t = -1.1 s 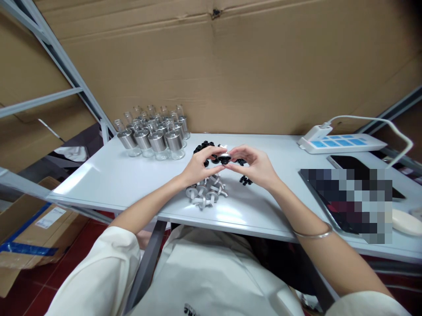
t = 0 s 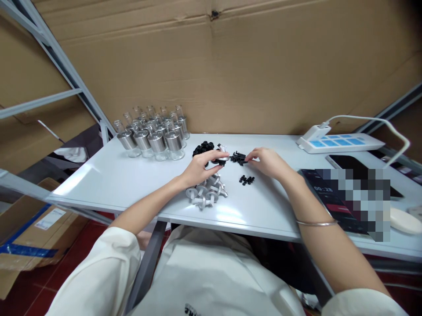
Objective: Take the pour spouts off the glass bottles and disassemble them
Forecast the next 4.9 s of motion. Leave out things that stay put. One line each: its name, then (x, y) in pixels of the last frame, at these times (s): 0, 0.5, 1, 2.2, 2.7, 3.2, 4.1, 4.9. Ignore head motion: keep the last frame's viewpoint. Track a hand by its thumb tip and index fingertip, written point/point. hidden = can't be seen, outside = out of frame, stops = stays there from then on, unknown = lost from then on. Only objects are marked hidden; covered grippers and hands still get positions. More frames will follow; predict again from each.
silver pour spout with black stopper: (222, 159) (222, 161) (223, 162) (227, 167) stops
small black spout cap: hidden (242, 163) (243, 165) (229, 154) stops
left hand: (222, 166)/(230, 156) (223, 168)/(231, 158) (224, 171)/(232, 160) (227, 178)/(229, 146) stops
right hand: (251, 160)/(245, 162) (249, 163)/(243, 164) (250, 167)/(244, 168) (231, 157)/(233, 155) (232, 157)/(233, 156) (232, 156)/(233, 155) (230, 158)/(228, 155) (231, 154)/(224, 154)

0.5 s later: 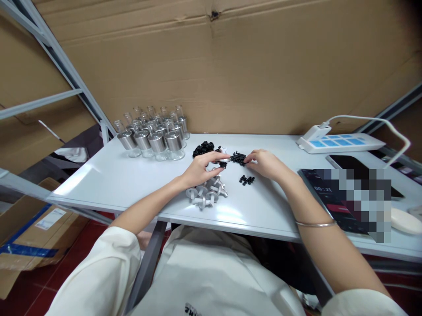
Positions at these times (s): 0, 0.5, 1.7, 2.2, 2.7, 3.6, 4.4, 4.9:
small black spout cap: (243, 163) (243, 165) (229, 154) (229, 155) (229, 154) (230, 153) (228, 153) (227, 149)
left hand: (223, 168)/(231, 158) (224, 171)/(232, 160) (227, 178)/(229, 146) (227, 179)/(230, 149) (226, 177)/(229, 147) (226, 174)/(229, 147) (226, 176)/(230, 147) (225, 172)/(226, 144)
right hand: (249, 164)/(243, 164) (250, 167)/(244, 168) (231, 157)/(233, 156) (232, 157)/(233, 156) (233, 156)/(233, 155) (230, 158)/(228, 155) (231, 154)/(224, 154) (228, 160)/(223, 149)

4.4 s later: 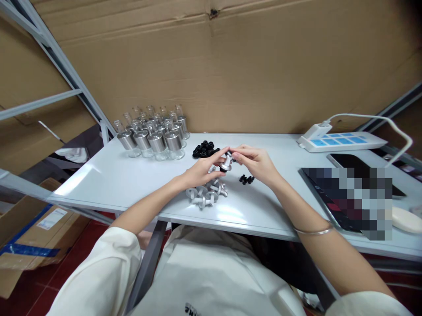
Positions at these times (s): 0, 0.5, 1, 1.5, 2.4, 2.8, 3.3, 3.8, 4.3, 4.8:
small black spout cap: (228, 153) (227, 148) (227, 149) (227, 149) (225, 148) (224, 148) stops
left hand: (226, 176)/(230, 146) (224, 171)/(226, 143) (225, 171)/(226, 143) (225, 171)/(226, 144) (226, 172)/(226, 143) (225, 171)/(225, 141) (221, 162)/(226, 154) (219, 162)/(229, 154) (218, 161)/(228, 157) (220, 161)/(222, 155)
right hand: (231, 154)/(224, 154) (228, 160)/(223, 149) (227, 166)/(223, 149) (227, 166)/(222, 154) (229, 160)/(229, 161) (228, 162)/(229, 159) (230, 160)/(232, 157) (231, 160)/(230, 158) stops

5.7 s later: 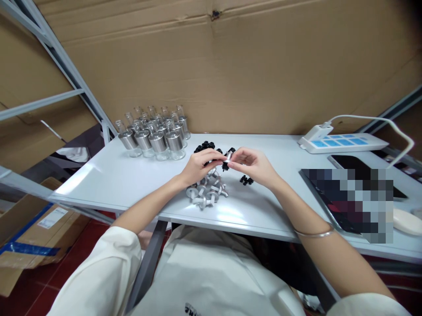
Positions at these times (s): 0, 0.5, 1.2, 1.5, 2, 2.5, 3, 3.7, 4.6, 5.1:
silver pour spout with black stopper: (228, 160) (234, 151) (233, 151) (233, 151) (233, 151) (245, 146) (253, 142) (278, 151) (274, 167) (271, 166)
small black spout cap: (231, 150) (240, 141) (239, 141) (239, 142) (239, 142) (255, 137) (265, 137) (298, 138) (296, 156) (290, 154)
glass bottle with steel sleeve: (175, 143) (175, 143) (175, 143) (176, 142) (176, 144) (184, 138) (254, 185) (254, 192) (253, 197) (253, 199)
left hand: (221, 162)/(225, 160) (205, 156)/(209, 154) (194, 137)/(196, 125) (181, 129)/(172, 116) (178, 126)/(173, 124) (181, 125)/(178, 117) (260, 173)/(263, 160) (268, 194)/(264, 176) (269, 189)/(269, 167) (268, 187)/(265, 168)
right hand: (227, 165)/(233, 163) (236, 154)/(247, 146) (235, 154)/(241, 140) (234, 155)/(241, 140) (233, 155)/(240, 140) (239, 150)/(250, 133) (244, 146)/(253, 137) (282, 156)/(279, 142) (264, 162)/(271, 167) (261, 163)/(266, 165)

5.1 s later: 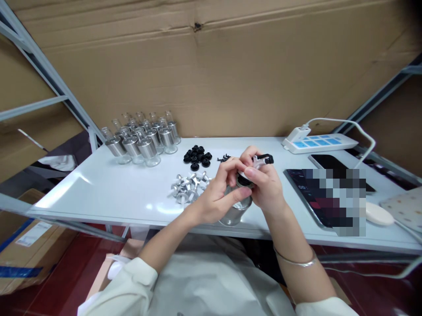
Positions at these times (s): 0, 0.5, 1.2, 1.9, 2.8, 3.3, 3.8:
silver pour spout with black stopper: (251, 170) (251, 171) (250, 175) (247, 174) (245, 178) stops
small black spout cap: (267, 159) (267, 159) (257, 167) (253, 167) (245, 169) (243, 170) (241, 171)
left hand: (250, 190)/(247, 172) (253, 190)/(248, 176) (248, 190)/(238, 181) (239, 169)/(238, 174) (234, 167)/(239, 183) stops
right hand: (242, 168)/(248, 169) (242, 171)/(249, 170) (233, 178)/(242, 177) (246, 177)/(239, 166) (243, 184)/(242, 168) (235, 182)/(241, 169) (236, 183)/(243, 172)

